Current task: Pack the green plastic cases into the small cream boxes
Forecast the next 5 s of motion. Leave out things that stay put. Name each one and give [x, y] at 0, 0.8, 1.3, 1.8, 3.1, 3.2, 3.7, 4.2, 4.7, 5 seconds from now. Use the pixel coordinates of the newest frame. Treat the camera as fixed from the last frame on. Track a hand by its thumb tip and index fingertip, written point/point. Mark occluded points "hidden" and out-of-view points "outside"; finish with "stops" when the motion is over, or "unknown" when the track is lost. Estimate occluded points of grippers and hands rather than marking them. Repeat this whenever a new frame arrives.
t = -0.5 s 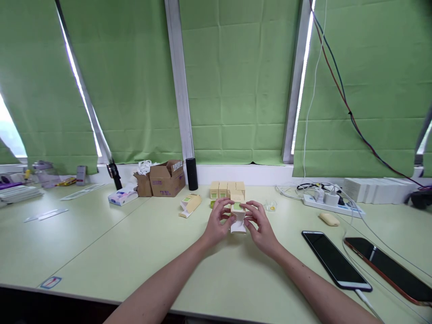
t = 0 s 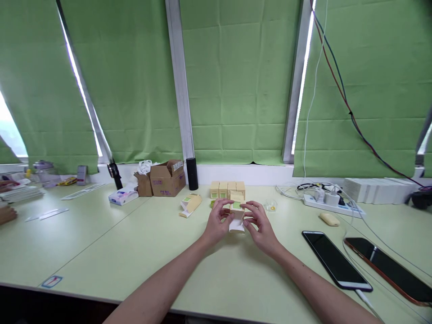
left hand: [234, 214]/[234, 204] [237, 217]/[237, 207] [241, 226]/[238, 202] [242, 225]/[237, 201] [235, 214]/[232, 204] stops

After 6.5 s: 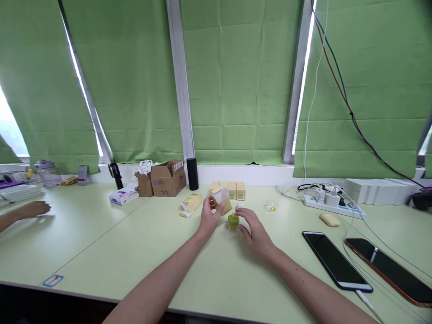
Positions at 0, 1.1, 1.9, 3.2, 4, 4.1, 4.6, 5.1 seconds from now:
small cream box: [223, 202] [231, 221] [232, 222] [236, 227] [238, 231] stops
green plastic case with clear base: [234, 222] [244, 223] [245, 222] [252, 205] [241, 215] [240, 216] [237, 222] [237, 223]
left hand: [224, 204]/[216, 197] [230, 221]/[225, 206] [228, 208]/[228, 208] [225, 220]/[230, 210] [229, 222]/[234, 211] stops
right hand: [240, 226]/[234, 214] [253, 228]/[247, 217] [249, 226]/[247, 217] [253, 210]/[253, 201] [246, 219]/[241, 208] [245, 220]/[239, 208] [243, 224]/[239, 221] [241, 218]/[239, 222]

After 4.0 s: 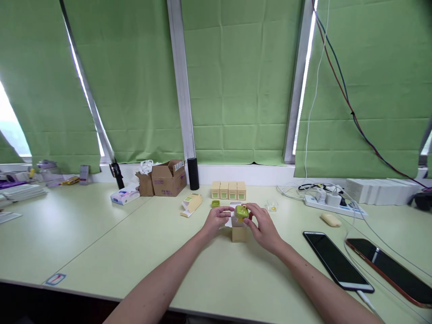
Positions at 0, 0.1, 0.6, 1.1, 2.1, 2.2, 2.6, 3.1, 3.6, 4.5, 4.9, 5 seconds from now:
green plastic case with clear base: [242, 214] [240, 216] [238, 221] [237, 223] [239, 225] [239, 225] [239, 225] [239, 225] [239, 225] [239, 225] hidden hidden
left hand: [230, 222]/[234, 211] [229, 222]/[234, 211] [229, 222]/[234, 211] [229, 222]/[234, 211] [230, 220]/[234, 211] [229, 218]/[234, 211] [228, 218]/[234, 211] [235, 219]/[232, 212] [238, 220]/[232, 213] stops
right hand: [247, 218]/[241, 207] [246, 220]/[240, 208] [243, 223]/[240, 221] [242, 218]/[239, 221] [249, 216]/[245, 216] [252, 216]/[248, 214] [253, 218]/[250, 212] [251, 219]/[250, 212] [251, 218]/[250, 212] [243, 218]/[245, 213] stops

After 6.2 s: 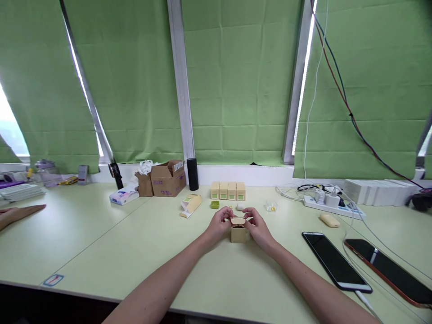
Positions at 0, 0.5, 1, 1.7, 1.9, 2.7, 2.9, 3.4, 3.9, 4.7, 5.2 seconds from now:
small cream box: [238, 230] [238, 231] [238, 231] [238, 231] [238, 231] [239, 230] [239, 227] [240, 226] [241, 225] [242, 224] [252, 196]
left hand: [239, 222]/[233, 218] [237, 222]/[232, 219] [235, 217]/[233, 217] [238, 219]/[235, 217] [238, 221]/[235, 216] [237, 220]/[235, 214] [234, 218]/[234, 212] [230, 215]/[231, 212] [226, 222]/[229, 220] stops
right hand: [243, 219]/[243, 213] [244, 221]/[243, 218] [244, 223]/[243, 223] [244, 227]/[243, 227] [245, 229]/[243, 229] [248, 229]/[244, 222] [251, 223]/[248, 215] [252, 224]/[248, 211] [255, 232]/[250, 225] [246, 232]/[243, 215] [257, 201]/[255, 191]

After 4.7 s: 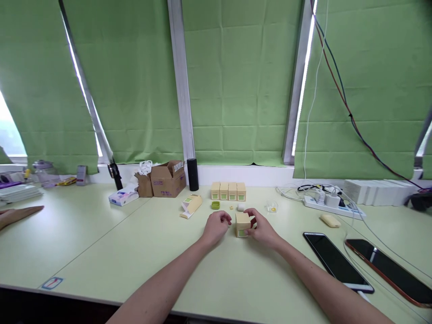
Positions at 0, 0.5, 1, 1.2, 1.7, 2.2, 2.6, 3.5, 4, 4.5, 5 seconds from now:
small cream box: [243, 225] [253, 196] [250, 198] [250, 199] [250, 193] [250, 191] stops
green plastic case shell: [215, 205] [215, 205] [215, 205] [215, 205] [215, 205] [215, 205] [215, 205] [215, 205] [215, 205] [215, 205] [226, 205]
left hand: [225, 223]/[231, 222] [225, 224]/[231, 222] [225, 224]/[231, 223] [226, 224]/[232, 224] [226, 224]/[233, 224] [226, 225]/[233, 224] [226, 224]/[233, 224] [227, 223]/[233, 224] [218, 212]/[223, 209] [214, 210]/[215, 198] [224, 211]/[226, 201]
right hand: [247, 232]/[244, 215] [258, 201]/[255, 191] [258, 200]/[254, 192] [258, 208]/[252, 207] [255, 204]/[249, 199] [254, 201]/[252, 195] [247, 199]/[249, 195] [253, 207]/[250, 203] [247, 232]/[244, 227] [246, 232]/[243, 229] [246, 231]/[242, 223]

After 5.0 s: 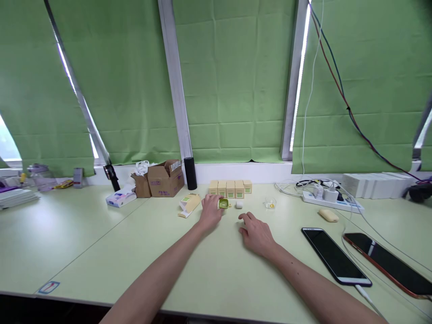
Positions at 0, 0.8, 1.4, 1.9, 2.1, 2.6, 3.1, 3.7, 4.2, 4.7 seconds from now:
green plastic case shell: [223, 203] [240, 214] [240, 211] [239, 214] [238, 213] [241, 212] [239, 217] [221, 204] [221, 205] [227, 206]
left hand: [221, 210]/[224, 200] [235, 220]/[237, 207] [236, 216]/[236, 208] [234, 212]/[235, 211] [232, 210]/[235, 217] [235, 217]/[237, 219] [237, 223]/[240, 209] [223, 211]/[219, 199] [224, 212]/[220, 199] [229, 215]/[226, 201]
right hand: [244, 229]/[240, 220] [246, 219]/[244, 208] [246, 215]/[244, 206] [243, 220]/[240, 206] [242, 221]/[240, 207] [243, 218]/[242, 209] [241, 220]/[239, 214] [241, 220]/[233, 214] [232, 213]/[228, 212] [242, 226]/[235, 229]

